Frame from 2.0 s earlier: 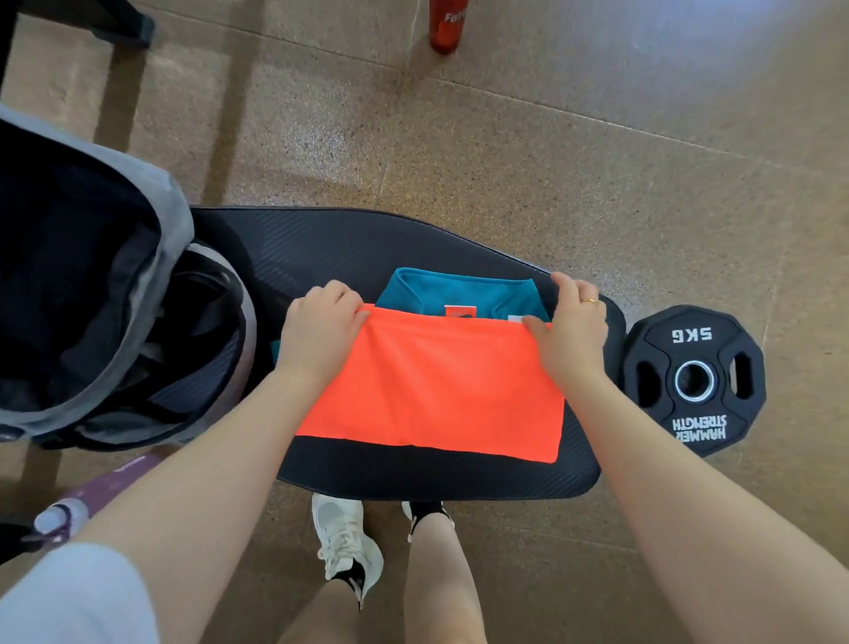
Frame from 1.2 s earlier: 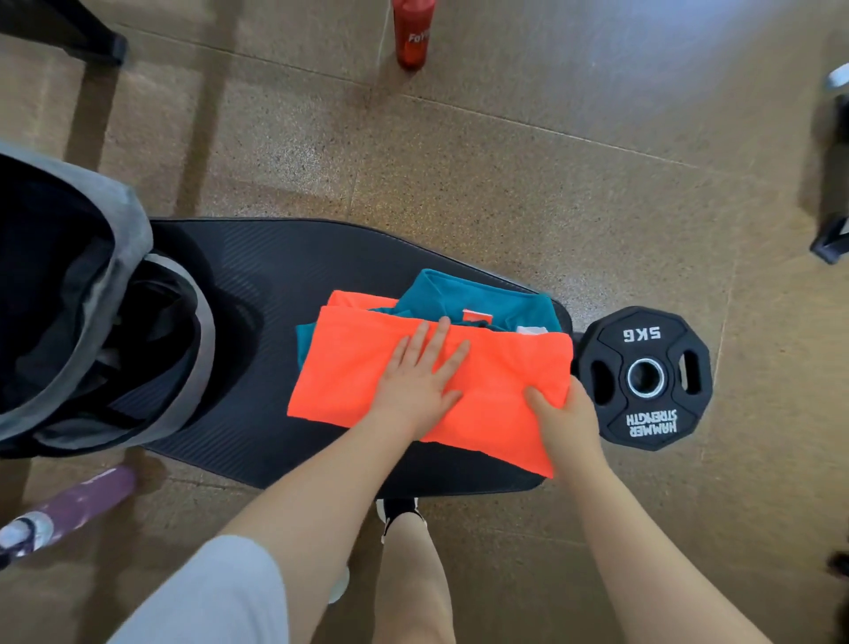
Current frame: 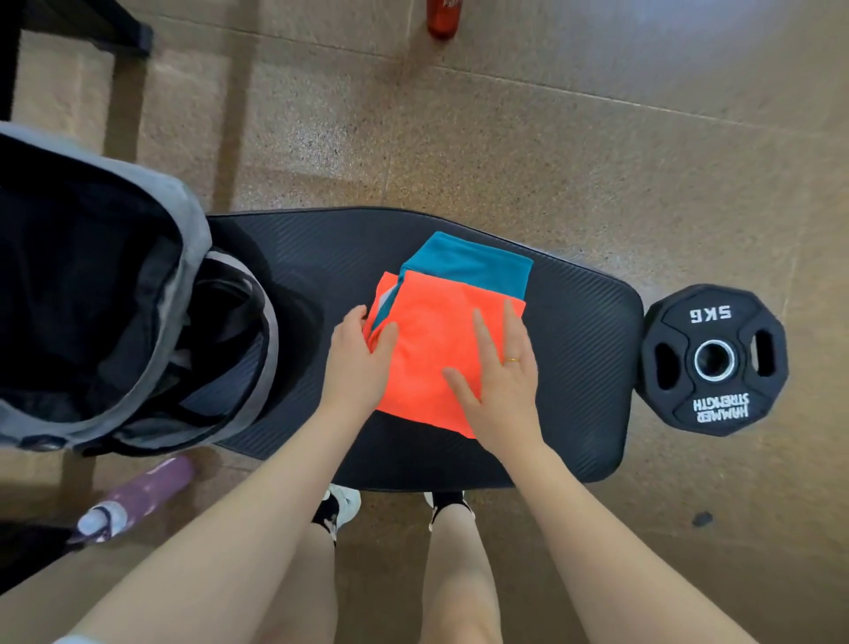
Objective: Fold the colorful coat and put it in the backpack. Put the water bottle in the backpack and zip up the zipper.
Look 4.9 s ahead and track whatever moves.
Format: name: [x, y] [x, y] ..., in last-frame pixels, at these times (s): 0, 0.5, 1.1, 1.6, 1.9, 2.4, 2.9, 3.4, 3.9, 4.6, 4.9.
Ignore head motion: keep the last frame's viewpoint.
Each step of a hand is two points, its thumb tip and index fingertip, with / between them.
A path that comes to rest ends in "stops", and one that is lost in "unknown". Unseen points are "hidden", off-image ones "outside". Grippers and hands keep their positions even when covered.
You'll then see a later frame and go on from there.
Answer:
orange and teal coat: [447, 332] [447, 342] [234, 319] [216, 291] [198, 317] [152, 306] [177, 273] [218, 287] [218, 287] hidden hidden
gray and black backpack: [113, 292] [113, 292] [113, 292] [113, 292] outside outside outside outside outside hidden hidden
left hand: [390, 322]/[367, 306] [392, 347]/[401, 330] [100, 369]/[67, 355] outside outside outside outside outside outside unknown
right hand: [447, 359]/[478, 305] [462, 352]/[489, 317] [163, 301]/[157, 253] [65, 255]/[88, 205] [6, 296]/outside outside outside/[28, 335] [145, 296]/[130, 279] [122, 343]/[74, 340] unknown

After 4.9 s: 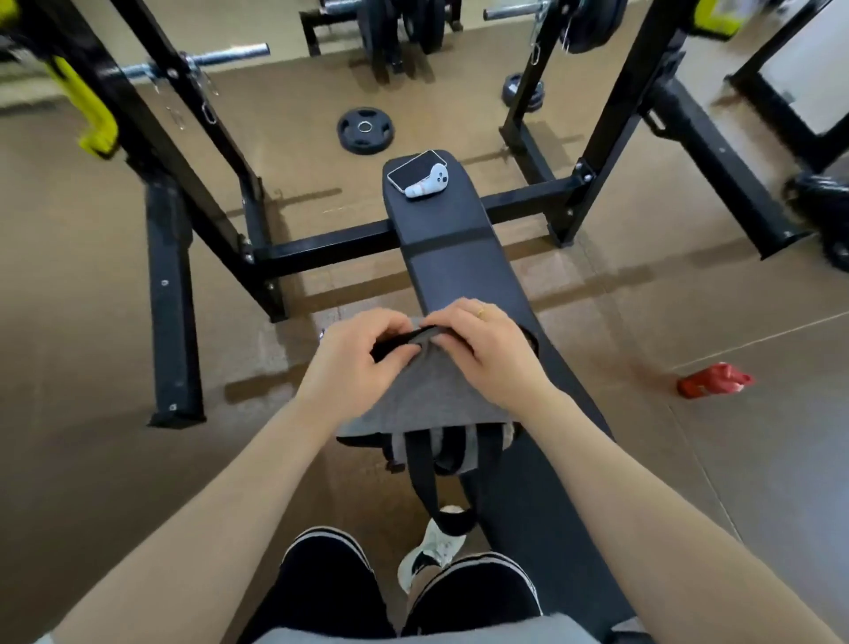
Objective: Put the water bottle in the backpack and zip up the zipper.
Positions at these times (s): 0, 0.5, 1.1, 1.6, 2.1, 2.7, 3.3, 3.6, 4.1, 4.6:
gray and black backpack: [427, 398] [281, 486] [324, 422] [320, 408] [305, 406] [308, 440] [295, 455] [289, 455] [298, 456] [299, 453]
left hand: [413, 345]/[413, 333] [289, 426]/[290, 415] [294, 394]/[296, 393] [315, 375]/[310, 375] [281, 363]/[284, 357] [334, 410]/[323, 404] [314, 423]/[310, 418] [335, 397]/[324, 380] [341, 395]/[340, 385] [341, 392]/[350, 373]
right hand: [437, 327]/[424, 319] [309, 421]/[318, 411] [337, 398]/[342, 383] [324, 374]/[320, 369] [314, 385]/[316, 376] [365, 382]/[359, 375] [370, 387]/[369, 381] [353, 379]/[351, 378] [364, 382]/[358, 373] [358, 386]/[356, 376]

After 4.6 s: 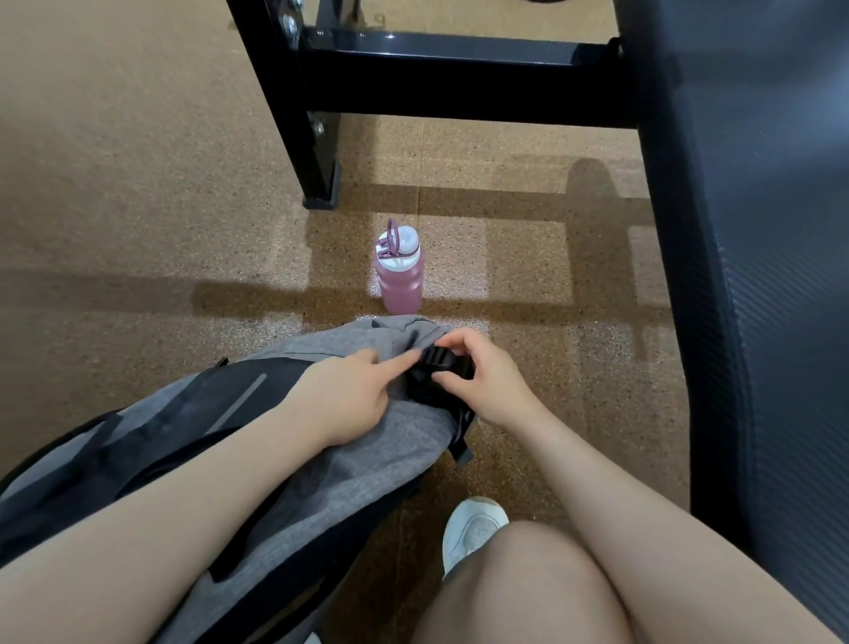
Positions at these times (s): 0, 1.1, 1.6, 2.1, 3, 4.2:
gray and black backpack: [252, 478] [263, 481] [255, 472] [281, 457] [292, 436] [313, 467]
purple water bottle with white lid: [399, 271] [399, 271] [399, 271] [399, 271] [498, 192] [455, 339]
left hand: [392, 372]/[424, 333] [409, 362]/[422, 337] [395, 379]/[399, 341] [382, 329]/[432, 299] [383, 324]/[416, 282] [358, 318]/[414, 297]
right hand: [434, 372]/[434, 345] [434, 393]/[435, 354] [471, 354]/[458, 332] [421, 269]/[430, 238] [533, 168]/[573, 144] [478, 368]/[494, 286]

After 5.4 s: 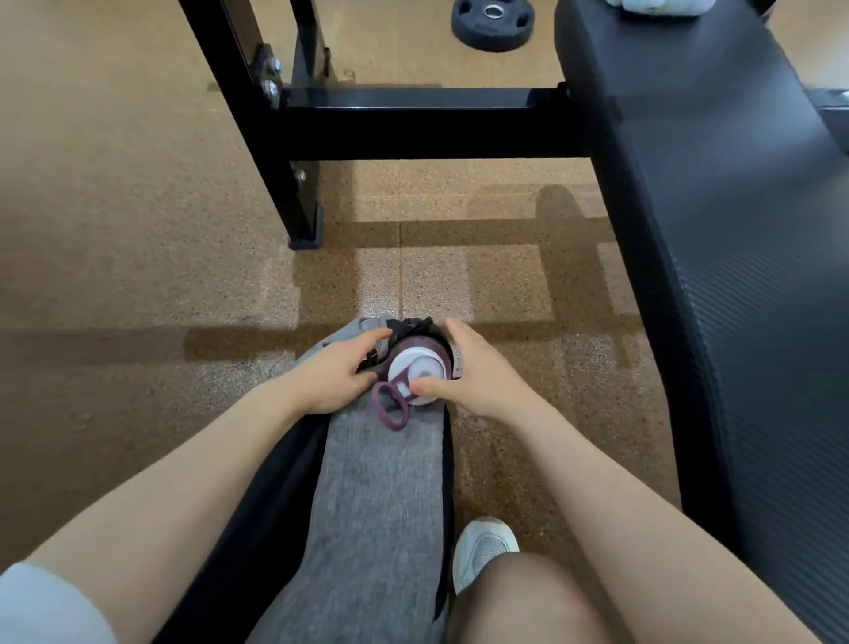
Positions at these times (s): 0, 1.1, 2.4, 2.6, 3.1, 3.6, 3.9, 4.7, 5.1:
gray and black backpack: [352, 505] [340, 518] [387, 481] [391, 415] [373, 401] [355, 394] [338, 383] [377, 414] [345, 418]
purple water bottle with white lid: [417, 368] [443, 408] [432, 325] [390, 285] [339, 326] [249, 326] [191, 338] [235, 482] hidden
left hand: [379, 372]/[390, 324] [314, 384]/[326, 369] [380, 319]/[394, 320] [333, 289]/[348, 284] [430, 381]/[414, 339] [346, 321]/[329, 325] [303, 349]/[284, 338] [375, 331]/[358, 301] [385, 298]/[370, 267]
right hand: [409, 381]/[441, 315] [433, 401]/[408, 369] [452, 347]/[452, 341] [454, 323]/[452, 319] [465, 326]/[464, 322] [424, 303]/[404, 311] [478, 281]/[462, 287] [480, 264]/[482, 261] [415, 274]/[412, 264]

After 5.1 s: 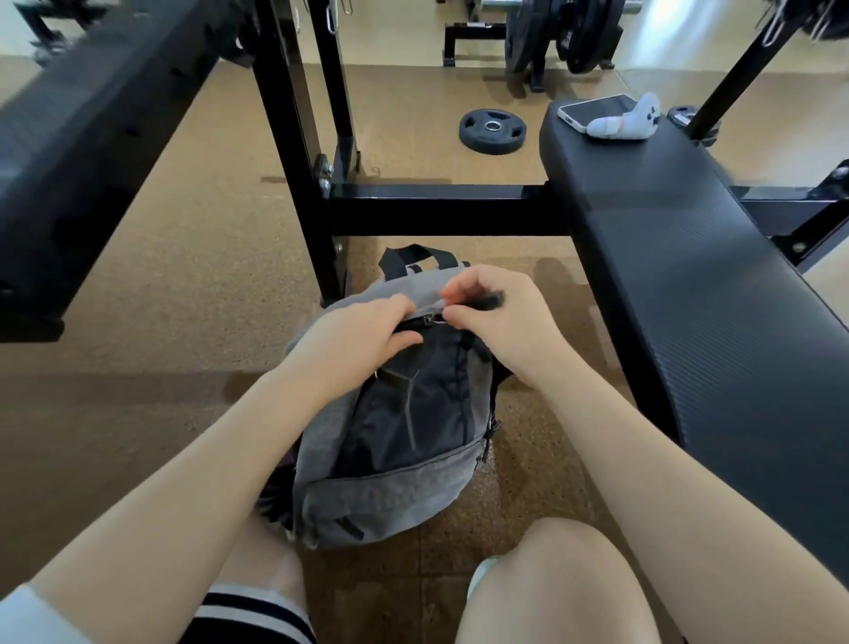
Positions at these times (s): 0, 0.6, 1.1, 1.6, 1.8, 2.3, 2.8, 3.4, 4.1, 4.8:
gray and black backpack: [391, 412] [382, 428] [350, 423] [330, 427] [334, 418] [307, 417] [333, 418] [366, 386] [362, 287] [348, 265]
purple water bottle with white lid: hidden hidden hidden hidden hidden hidden hidden [235, 391] [239, 293] [252, 274]
left hand: [423, 325]/[411, 305] [472, 333]/[466, 307] [398, 328]/[376, 324] [362, 343]/[352, 343] [437, 352]/[417, 316] [424, 361]/[396, 361] [361, 368]/[337, 330] [336, 302]/[340, 292] [309, 180]/[310, 174] [329, 251]/[306, 205]
right hand: [445, 308]/[443, 300] [479, 327]/[481, 317] [429, 336]/[431, 340] [474, 366]/[484, 387] [471, 346]/[474, 365] [469, 420]/[480, 432] [416, 364]/[402, 327] [428, 311]/[426, 315] [408, 188]/[403, 185] [403, 217]/[422, 185]

